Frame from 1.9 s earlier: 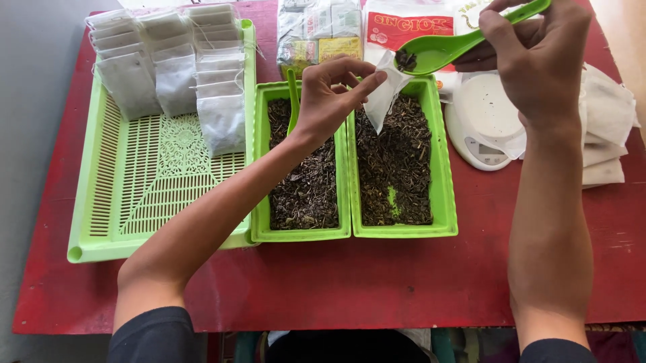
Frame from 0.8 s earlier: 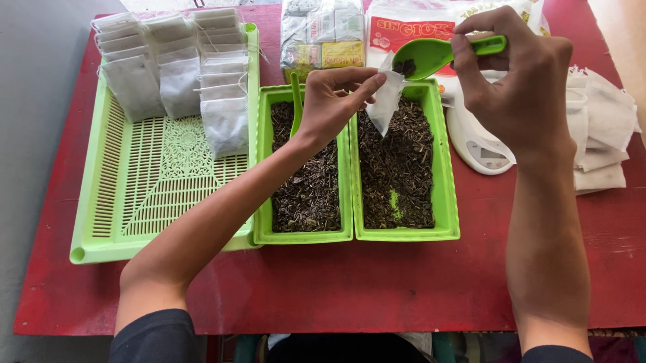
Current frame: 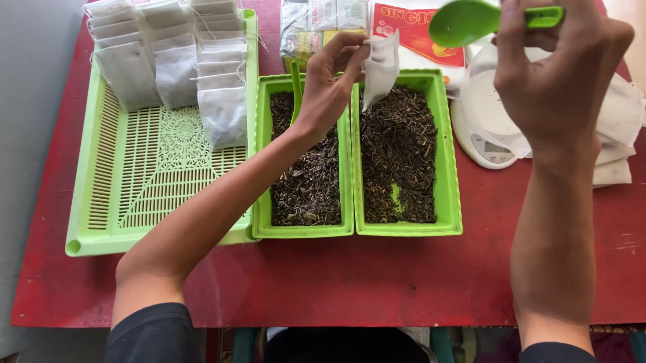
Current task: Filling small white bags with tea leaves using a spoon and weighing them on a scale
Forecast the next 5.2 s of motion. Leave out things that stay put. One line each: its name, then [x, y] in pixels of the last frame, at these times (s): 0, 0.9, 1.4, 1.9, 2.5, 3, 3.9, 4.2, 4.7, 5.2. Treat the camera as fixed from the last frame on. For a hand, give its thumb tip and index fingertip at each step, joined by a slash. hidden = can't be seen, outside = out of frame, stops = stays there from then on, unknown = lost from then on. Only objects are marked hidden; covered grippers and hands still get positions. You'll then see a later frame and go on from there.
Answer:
small white tea bag: [381, 69] [379, 69] [381, 69] [382, 70] [382, 72] [389, 77] [395, 88] [393, 95] stops
green plastic spoon: [485, 20] [417, 120] [409, 126] [413, 114] [417, 113] [466, 72] [486, 45] [472, 50] [453, 53] [452, 53]
left hand: [368, 56]/[371, 47] [366, 50]/[369, 49] [367, 51]/[370, 51] [368, 53]/[372, 54] [371, 54]/[373, 53] [382, 67]/[382, 59] [394, 77]/[393, 68] [398, 80]/[397, 71] [395, 80]/[394, 72] [395, 79]/[392, 73]
right hand: outside/[518, 4] [419, 98]/[418, 96] [404, 107]/[410, 101] [413, 102]/[413, 92] [420, 95]/[418, 94] [484, 44]/[485, 37] [516, 10]/[524, 6] [495, 16]/[492, 27] [468, 34]/[469, 34] [468, 33]/[469, 36]

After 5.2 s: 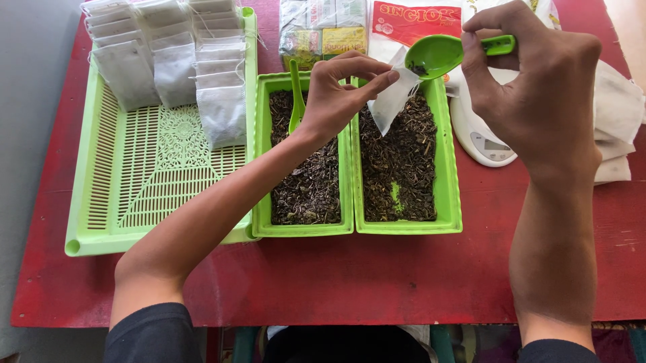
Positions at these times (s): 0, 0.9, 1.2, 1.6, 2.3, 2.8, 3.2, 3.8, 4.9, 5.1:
small white tea bag: [393, 97] [391, 96] [386, 79] [375, 66] [377, 70] [377, 75] [377, 76] [375, 71] [392, 86] [392, 87]
green plastic spoon: [452, 52] [451, 51] [469, 37] [444, 71] [438, 76] [437, 75] [439, 73] [432, 75] [475, 38] [472, 38]
left hand: [395, 79]/[392, 73] [392, 76]/[391, 69] [376, 61]/[377, 54] [364, 50]/[365, 50] [366, 57]/[365, 55] [365, 59]/[372, 52] [366, 60]/[369, 58] [365, 55]/[367, 53] [387, 72]/[384, 61] [388, 71]/[388, 62]
right hand: [469, 33]/[469, 35] [464, 32]/[467, 32] [484, 18]/[484, 16] [454, 54]/[449, 40] [443, 60]/[441, 48] [444, 59]/[441, 58] [448, 55]/[445, 51] [437, 61]/[435, 56] [502, 7]/[507, 3] [497, 7]/[501, 7]

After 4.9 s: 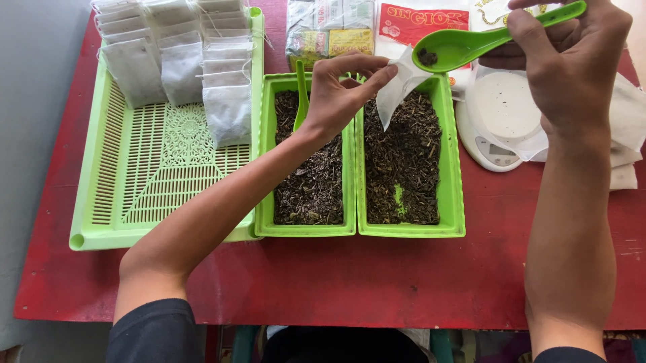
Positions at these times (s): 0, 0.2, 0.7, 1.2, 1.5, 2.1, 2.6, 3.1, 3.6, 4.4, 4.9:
small white tea bag: [398, 88] [398, 89] [395, 87] [369, 61] [377, 71] [380, 70] [389, 46] [406, 37] [413, 48] [395, 44] [412, 45]
green plastic spoon: [482, 41] [480, 42] [444, 50] [476, 63] [452, 114] [417, 138] [416, 155] stops
left hand: [393, 73]/[391, 62] [394, 73]/[395, 63] [387, 69]/[393, 58] [350, 49]/[349, 38] [360, 50]/[361, 40] [360, 45]/[363, 37] [346, 33]/[374, 40] [390, 77]/[389, 65] [393, 85]/[397, 72] [387, 76]/[390, 57] [385, 69]/[383, 69]
right hand: [510, 11]/[516, 7] [505, 11]/[510, 11] [457, 51]/[449, 44] [497, 34]/[496, 18] [454, 81]/[452, 76] [417, 103]/[419, 86] [412, 76]/[416, 71] [404, 90]/[412, 57] [404, 85]/[404, 71] [414, 72]/[409, 60] [412, 71]/[420, 70]

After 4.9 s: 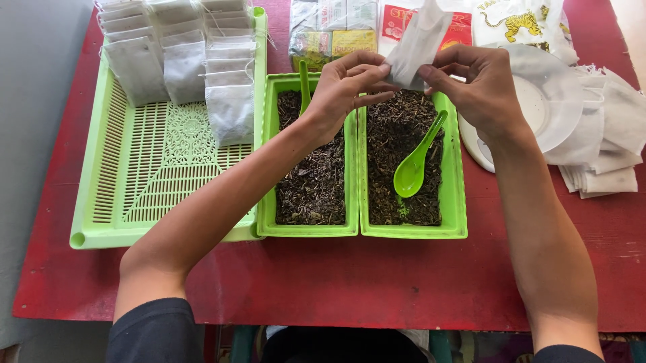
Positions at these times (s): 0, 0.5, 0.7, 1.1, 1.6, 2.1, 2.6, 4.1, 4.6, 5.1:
small white tea bag: [417, 46] [416, 43] [406, 38] [409, 39] [409, 43] [398, 48] [421, 31] [407, 76] [404, 82] [390, 73]
left hand: [389, 70]/[388, 70] [387, 69]/[390, 52] [381, 64]/[382, 56] [386, 72]/[383, 56] [395, 82]/[397, 64] [396, 88]/[401, 67] [382, 63]/[381, 54] [399, 88]/[407, 68] [396, 71]/[400, 58] [385, 61]/[386, 53]
right hand: [416, 72]/[424, 71] [417, 80]/[427, 68] [418, 73]/[423, 62] [418, 79]/[427, 59] [419, 75]/[421, 62] [414, 74]/[419, 70] [421, 59]/[431, 54] [427, 58]/[432, 54] [424, 63]/[428, 55] [433, 137]/[441, 122]

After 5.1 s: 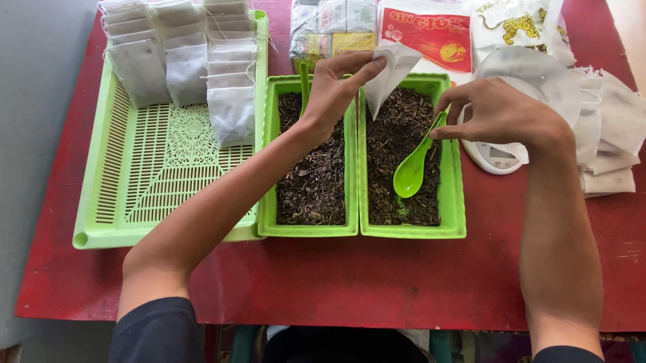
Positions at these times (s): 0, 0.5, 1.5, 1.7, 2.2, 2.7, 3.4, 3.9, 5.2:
small white tea bag: [389, 76] [384, 78] [376, 75] [378, 73] [380, 76] [380, 62] [381, 61] [380, 61] [393, 91]
green plastic spoon: [419, 156] [412, 170] [407, 139] [404, 129] [411, 114] [410, 132] [421, 101] [433, 89] [492, 47]
left hand: [384, 63]/[385, 55] [380, 63]/[383, 56] [369, 52]/[375, 50] [371, 51]/[379, 54] [372, 55]/[380, 60] [370, 49]/[375, 43] [369, 51]/[370, 40] [367, 49]/[372, 41] [396, 79]/[394, 64]
right hand: [431, 138]/[439, 124] [428, 169]/[418, 162] [403, 115]/[407, 115] [396, 99]/[403, 100] [413, 74]/[419, 77] [410, 109]/[417, 114] [423, 68]/[429, 66] [439, 81]/[440, 55] [522, 20]/outside

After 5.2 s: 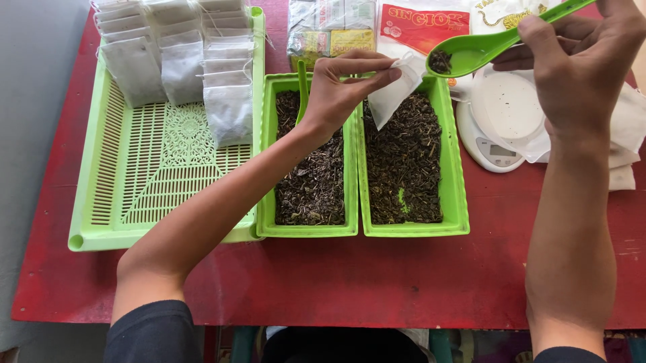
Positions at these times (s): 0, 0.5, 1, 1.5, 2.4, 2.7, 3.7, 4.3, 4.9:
small white tea bag: [394, 89] [394, 103] [394, 108] [392, 99] [379, 73] [385, 80] [395, 88] [395, 98] [384, 76]
green plastic spoon: [495, 43] [481, 51] [458, 64] [449, 60] [444, 82] [444, 86] [493, 44] [462, 46] [453, 96]
left hand: [396, 77]/[395, 62] [403, 88]/[402, 71] [404, 90]/[404, 79] [399, 79]/[399, 68] [369, 51]/[373, 48] [381, 60]/[380, 53] [395, 75]/[392, 64] [399, 79]/[397, 68] [373, 54]/[377, 46]
right hand: [525, 16]/outside [503, 24]/[529, 19] [469, 45]/[480, 27] [464, 50]/[469, 37] [454, 72]/[448, 51] [454, 72]/[452, 45] [514, 24]/[534, 4] [479, 32]/[492, 17] [461, 81]/[466, 32]

